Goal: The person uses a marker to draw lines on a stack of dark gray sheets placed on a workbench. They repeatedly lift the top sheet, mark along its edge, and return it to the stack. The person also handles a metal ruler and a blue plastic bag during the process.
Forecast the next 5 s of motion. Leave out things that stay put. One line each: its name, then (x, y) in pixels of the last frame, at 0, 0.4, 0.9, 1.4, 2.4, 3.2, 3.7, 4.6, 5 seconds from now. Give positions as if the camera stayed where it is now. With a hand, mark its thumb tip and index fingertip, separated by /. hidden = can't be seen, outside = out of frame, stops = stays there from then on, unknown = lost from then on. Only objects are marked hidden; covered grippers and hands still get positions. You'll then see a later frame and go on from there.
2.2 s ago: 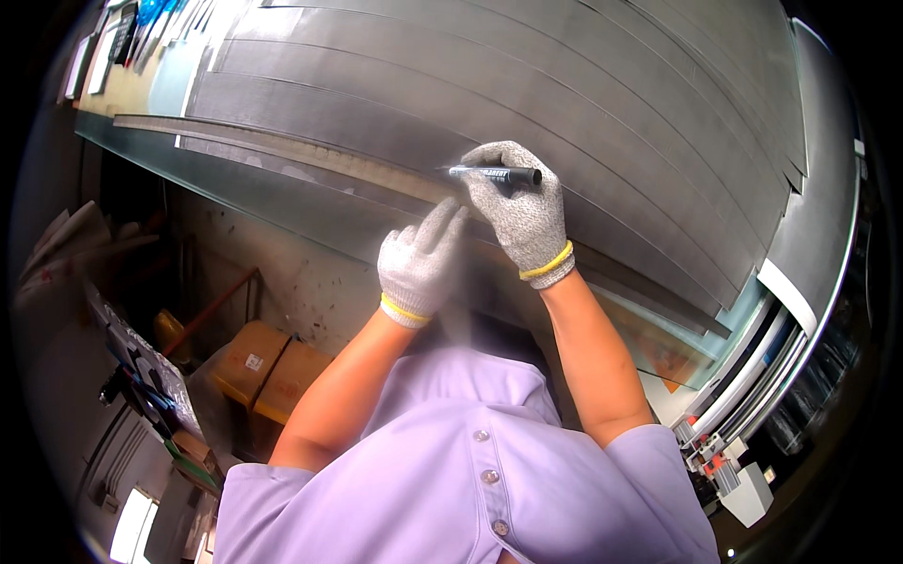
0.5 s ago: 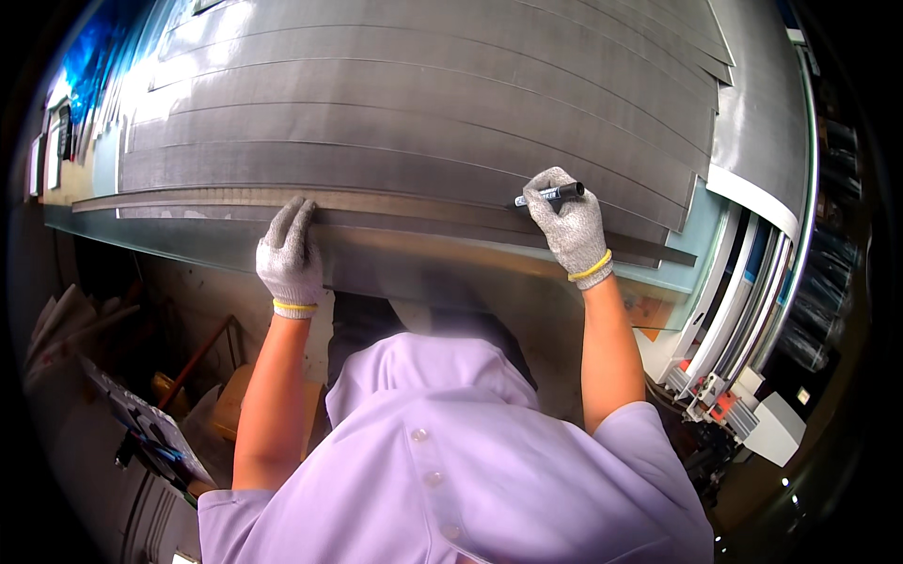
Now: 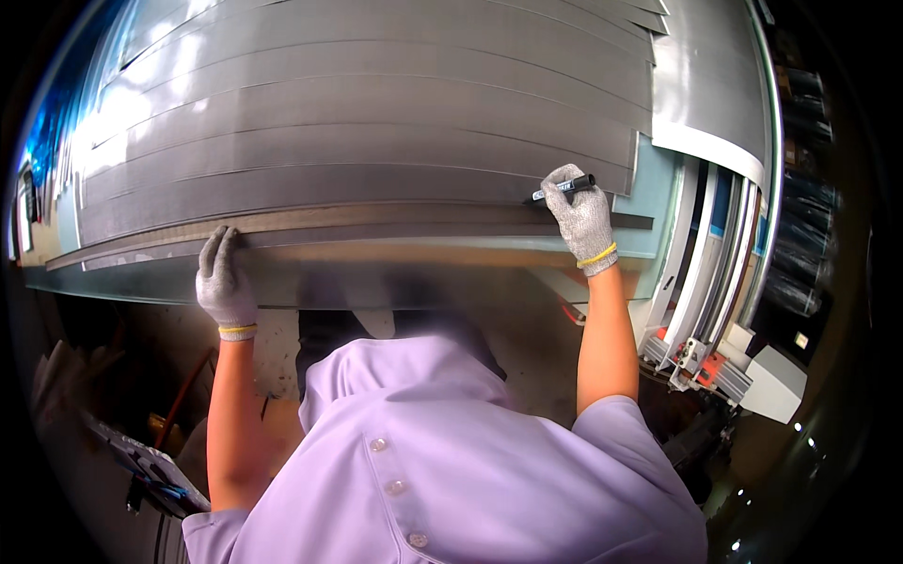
black marker pen: (563, 188) (617, 194) (639, 198) (643, 201) (368, 184) (594, 192) (637, 200) (597, 226) (471, 275)
left hand: (229, 255)/(232, 228) (230, 247)/(228, 231) (224, 252)/(223, 231) (224, 252)/(223, 231) (234, 263)/(235, 230) (225, 250)/(226, 231) (224, 251)/(222, 231) (232, 246)/(229, 225) (269, 291)/(366, 221)
right hand: (543, 183)/(548, 186) (605, 188)/(607, 191) (628, 190)/(629, 192) (635, 193)/(635, 196) (344, 190)/(350, 189) (581, 184)/(583, 188) (628, 190)/(628, 195) (606, 218)/(601, 215) (486, 274)/(455, 252)

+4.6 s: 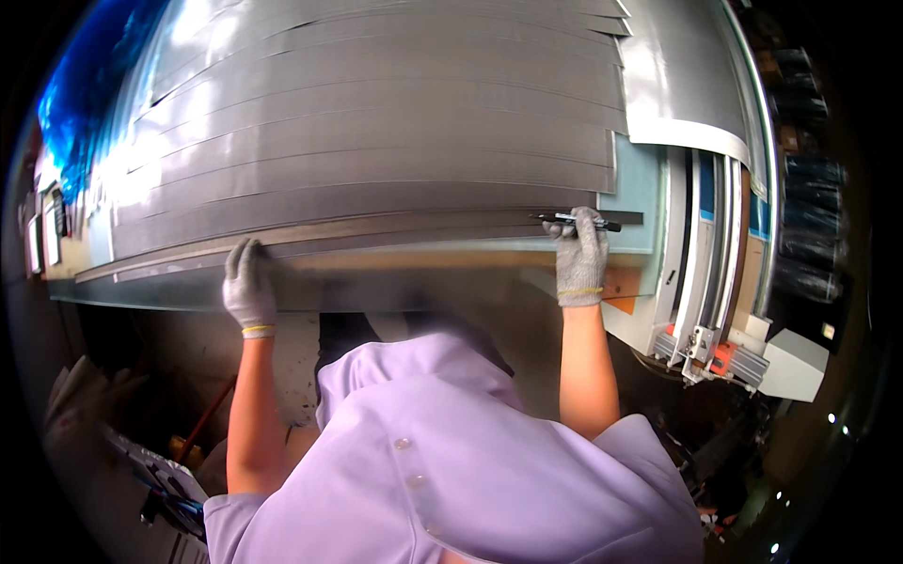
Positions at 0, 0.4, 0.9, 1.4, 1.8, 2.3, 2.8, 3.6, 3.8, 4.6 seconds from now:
black marker pen: (578, 221) (435, 247) (371, 278) (224, 292) (134, 263) (91, 283) (50, 282) hidden hidden hidden
long metal ruler: (367, 227) (367, 227) (367, 227) (367, 227) (367, 227) (367, 227) (367, 227) (367, 227) (82, 286) (147, 280)
left hand: (255, 258)/(253, 240) (279, 258)/(360, 221) (341, 298)/(338, 247) (201, 291)/(212, 254) (122, 280)/(130, 266) (92, 297)/(92, 283) (52, 290)/(52, 287) (61, 264)/(58, 258) (87, 278)/(82, 262) (98, 284)/(95, 281)
right hand: (586, 212)/(581, 211) (443, 241)/(424, 232) (342, 303)/(341, 282) (214, 273)/(222, 284) (141, 255)/(149, 252) (147, 259)/(153, 260) (110, 287)/(122, 278) (115, 273)/(116, 259) (122, 269)/(121, 255) (132, 281)/(138, 272)

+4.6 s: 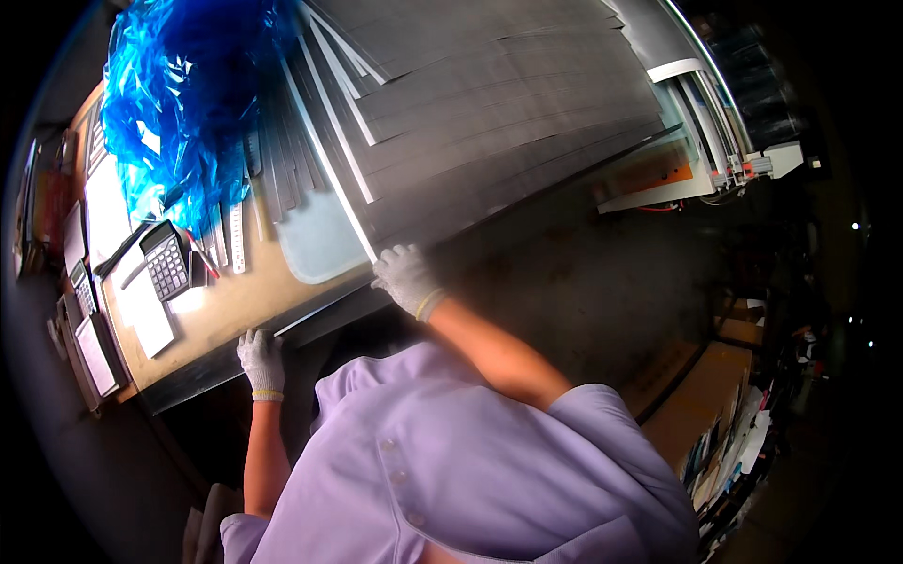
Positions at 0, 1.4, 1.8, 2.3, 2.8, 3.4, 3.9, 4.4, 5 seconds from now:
stack of dark gray sheets: (487, 106) (487, 106) (478, 59) (460, 85) (450, 75) (459, 71) (454, 85) (451, 69) (478, 41)
left hand: (274, 340)/(269, 337) (354, 188)/(351, 188) (367, 144)/(367, 150) (363, 222)/(363, 228) (329, 152)/(326, 163) (375, 189)/(373, 197) (357, 252)/(354, 264) (301, 152)/(304, 156) (369, 100)/(371, 110)
right hand: (369, 289)/(378, 275) (441, 200)/(438, 191) (489, 145)/(472, 161) (545, 157)/(546, 158) (494, 176)/(502, 177) (568, 140)/(536, 149) (542, 173)/(540, 181) (514, 174)/(522, 179) (519, 158)/(510, 172)

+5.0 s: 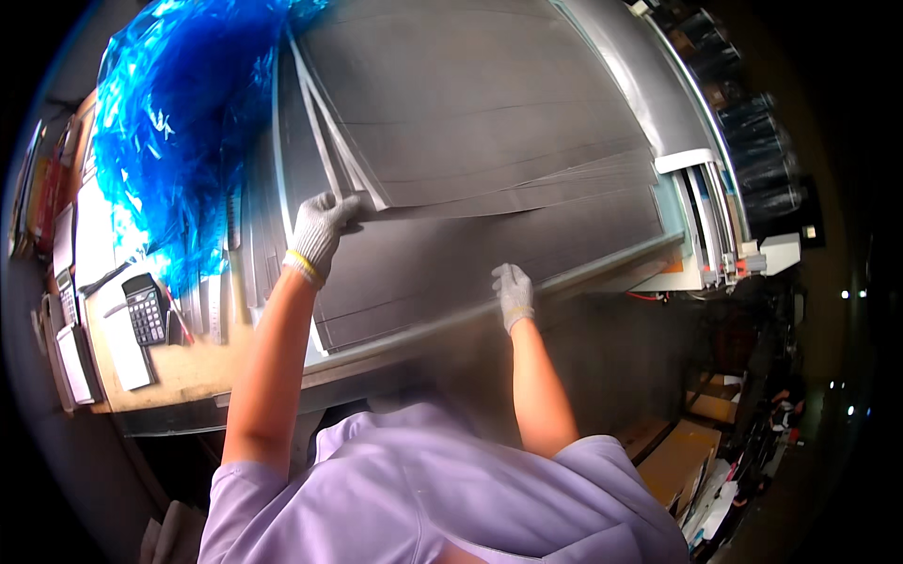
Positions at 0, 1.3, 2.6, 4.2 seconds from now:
stack of dark gray sheets: (480, 141) (451, 171) (423, 173) (548, 161)
left hand: (352, 198)/(354, 206) (340, 303)/(340, 309) (315, 339)/(313, 338) (341, 340)/(347, 337)
right hand: (504, 262)/(493, 272) (377, 329)/(380, 288) (375, 328)/(376, 323) (645, 213)/(654, 215)

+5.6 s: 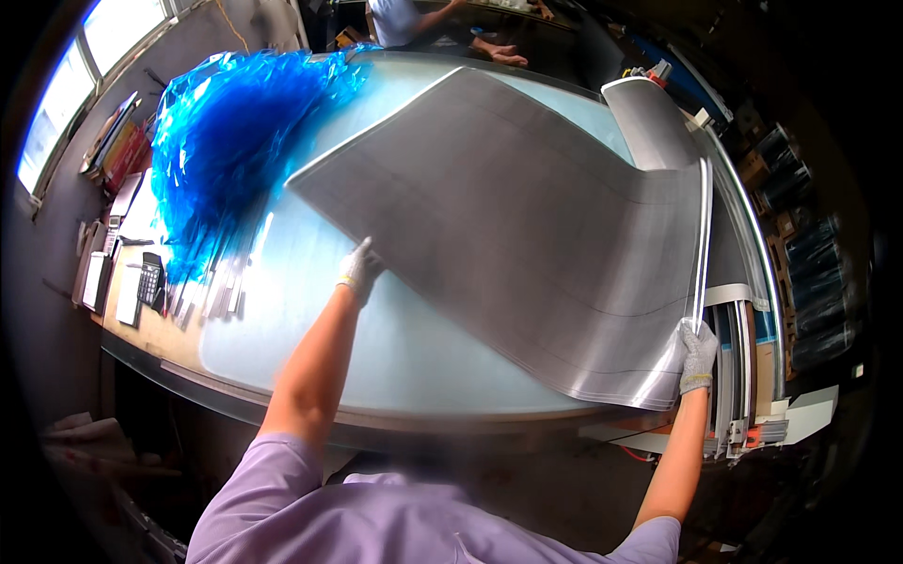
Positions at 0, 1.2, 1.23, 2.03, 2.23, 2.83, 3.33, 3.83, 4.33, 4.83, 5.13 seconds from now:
long metal ruler: (409, 427) (409, 427) (409, 427) (437, 417) (430, 416) (421, 389) (241, 327) stops
stack of dark gray sheets: (515, 226) (485, 275) (486, 276) (479, 273) (479, 273) (460, 254) (455, 252) (464, 270) (484, 295) (473, 281) (509, 254)
left hand: (367, 241)/(382, 245) (284, 322)/(287, 321) (281, 323)/(283, 319) (282, 393)/(270, 366) (303, 404)/(284, 373) (334, 382)/(297, 357) (319, 356)/(307, 340) (274, 346)/(300, 344) (282, 364)/(278, 349) (278, 358)/(271, 343) (269, 355)/(263, 341)
right hand: (684, 327)/(685, 319) (579, 387)/(572, 381) (581, 387)/(575, 383) (582, 397)/(595, 391) (548, 412)/(582, 394) (549, 348)/(546, 346) (555, 375)/(547, 373) (551, 388)/(548, 385) (628, 405)/(639, 401) (550, 356)/(564, 344) (282, 408)/(277, 386)

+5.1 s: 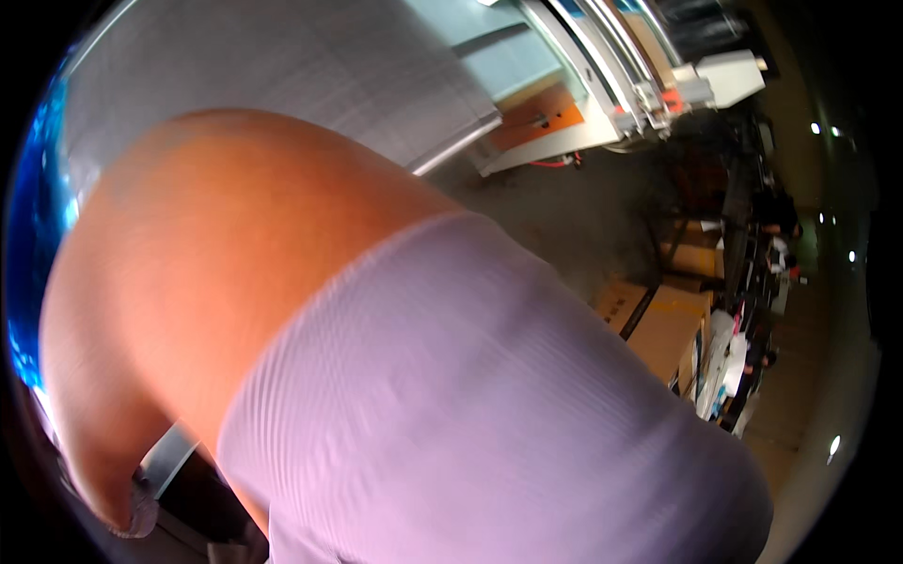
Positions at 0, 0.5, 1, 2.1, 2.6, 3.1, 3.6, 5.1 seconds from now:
stack of dark gray sheets: (268, 70) (252, 98) (251, 111) (213, 136) (246, 104) (250, 85) stops
left hand: (168, 373)/(158, 367) (178, 377)/(166, 372) (176, 367)/(165, 362) (198, 374)/(178, 357) (193, 373)/(180, 361) (442, 156)/(432, 136) (612, 103)/(606, 106) (449, 152)/(444, 139)
right hand: (178, 418)/(161, 405) (225, 474)/(214, 465) (322, 237)/(314, 216) (230, 340)/(207, 318) (249, 325)/(245, 308) (624, 158)/(627, 157) (644, 95)/(648, 95) (552, 144)/(545, 139)

